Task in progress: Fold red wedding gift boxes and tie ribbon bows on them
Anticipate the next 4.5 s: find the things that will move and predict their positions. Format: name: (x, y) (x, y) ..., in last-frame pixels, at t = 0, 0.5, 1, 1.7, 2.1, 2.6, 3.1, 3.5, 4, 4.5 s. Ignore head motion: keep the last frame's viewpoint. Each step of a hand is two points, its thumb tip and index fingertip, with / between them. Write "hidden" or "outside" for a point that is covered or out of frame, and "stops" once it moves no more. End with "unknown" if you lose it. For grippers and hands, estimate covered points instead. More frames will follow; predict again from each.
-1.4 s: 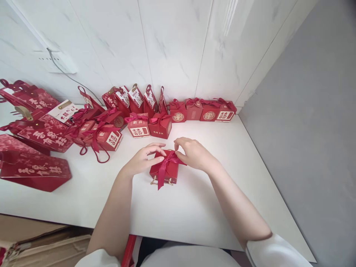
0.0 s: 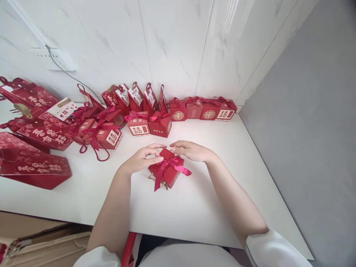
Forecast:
left hand: (164, 158)/(159, 164) (170, 161)/(159, 167) (170, 165)/(157, 166) (170, 163)/(159, 167) (170, 164)/(158, 166) (169, 162)/(159, 167) (165, 164)/(155, 168) (166, 157)/(157, 167) (163, 158)/(151, 164) (163, 154)/(155, 161)
right hand: (171, 149)/(173, 157) (171, 151)/(177, 161) (173, 162)/(178, 166) (176, 168)/(177, 164) (176, 170)/(177, 165) (171, 165)/(180, 167) (176, 164)/(183, 167) (177, 162)/(185, 166) (178, 160)/(183, 165) (180, 156)/(181, 160)

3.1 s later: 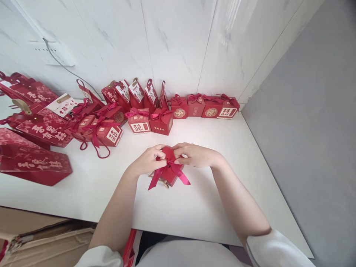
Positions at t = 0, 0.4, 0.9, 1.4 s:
left hand: (166, 162)/(156, 166) (168, 155)/(159, 164) (164, 156)/(152, 161) (164, 152)/(156, 159)
right hand: (177, 162)/(184, 165) (179, 160)/(187, 164) (179, 158)/(184, 163) (182, 154)/(183, 158)

